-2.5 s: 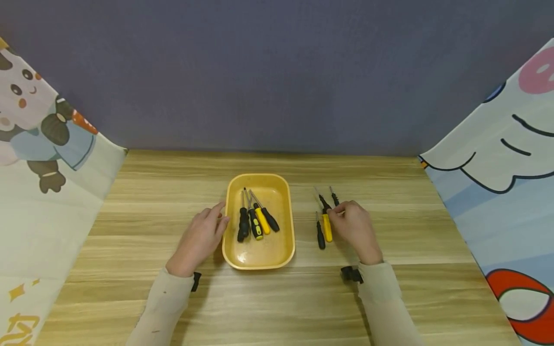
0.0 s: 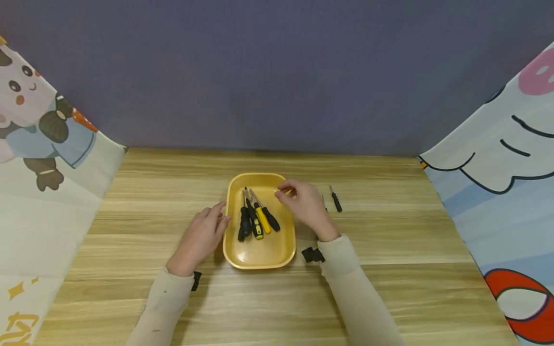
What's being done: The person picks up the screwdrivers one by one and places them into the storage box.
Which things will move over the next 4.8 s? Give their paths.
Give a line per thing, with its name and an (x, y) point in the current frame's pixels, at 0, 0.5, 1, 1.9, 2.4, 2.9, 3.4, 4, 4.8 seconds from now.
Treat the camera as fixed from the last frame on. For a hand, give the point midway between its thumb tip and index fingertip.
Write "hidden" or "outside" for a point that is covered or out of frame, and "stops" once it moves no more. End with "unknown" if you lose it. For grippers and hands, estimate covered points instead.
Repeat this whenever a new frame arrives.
short black screwdriver: (336, 200) (336, 199) (336, 197) (336, 198) (335, 199) (331, 195) (309, 184) (268, 179) (252, 198)
right hand: (278, 191) (325, 195) (341, 201) (343, 208) (344, 208) (340, 203) (317, 192) (278, 187) (261, 207)

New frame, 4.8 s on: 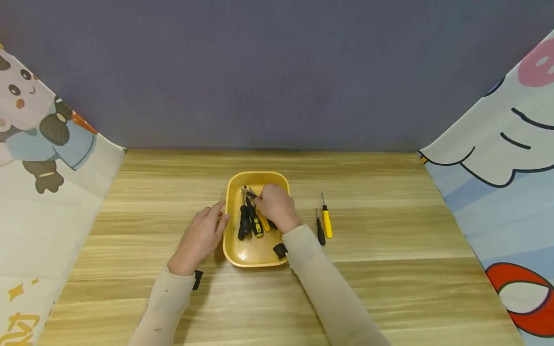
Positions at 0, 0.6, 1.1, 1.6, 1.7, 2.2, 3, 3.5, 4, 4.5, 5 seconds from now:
yellow-handled screwdriver: (326, 217) (326, 217) (326, 217) (326, 217) (326, 217) (326, 217) (324, 217) (326, 214) (319, 203) (291, 197) (259, 193)
right hand: (261, 205) (257, 204) (277, 194) (305, 202) (310, 204) (330, 212) (329, 218) (329, 222) (323, 211) (297, 204) (265, 198)

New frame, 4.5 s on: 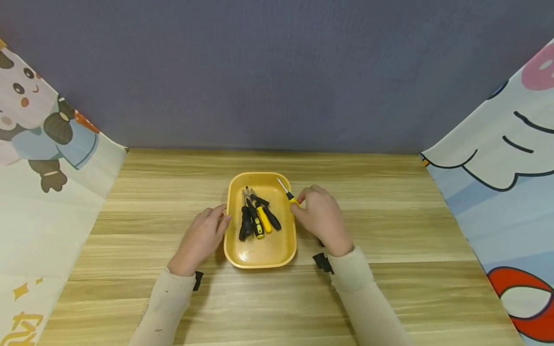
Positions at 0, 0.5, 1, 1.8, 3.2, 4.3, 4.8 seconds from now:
yellow-handled screwdriver: (293, 200) (261, 195) (250, 202) (250, 218) (249, 212) stops
right hand: (299, 205) (266, 199) (255, 210) (253, 212) (319, 221) (324, 236) (327, 237)

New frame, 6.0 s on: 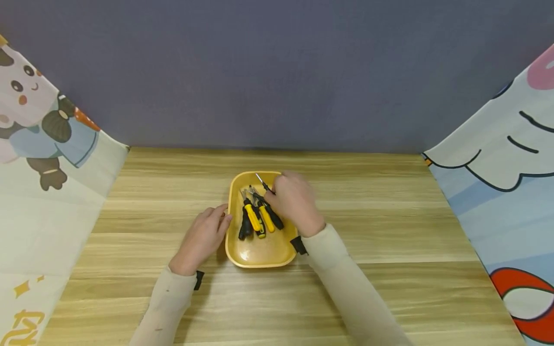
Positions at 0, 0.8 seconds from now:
black-handled screwdriver: (267, 188) (258, 197)
right hand: (275, 199) (261, 206)

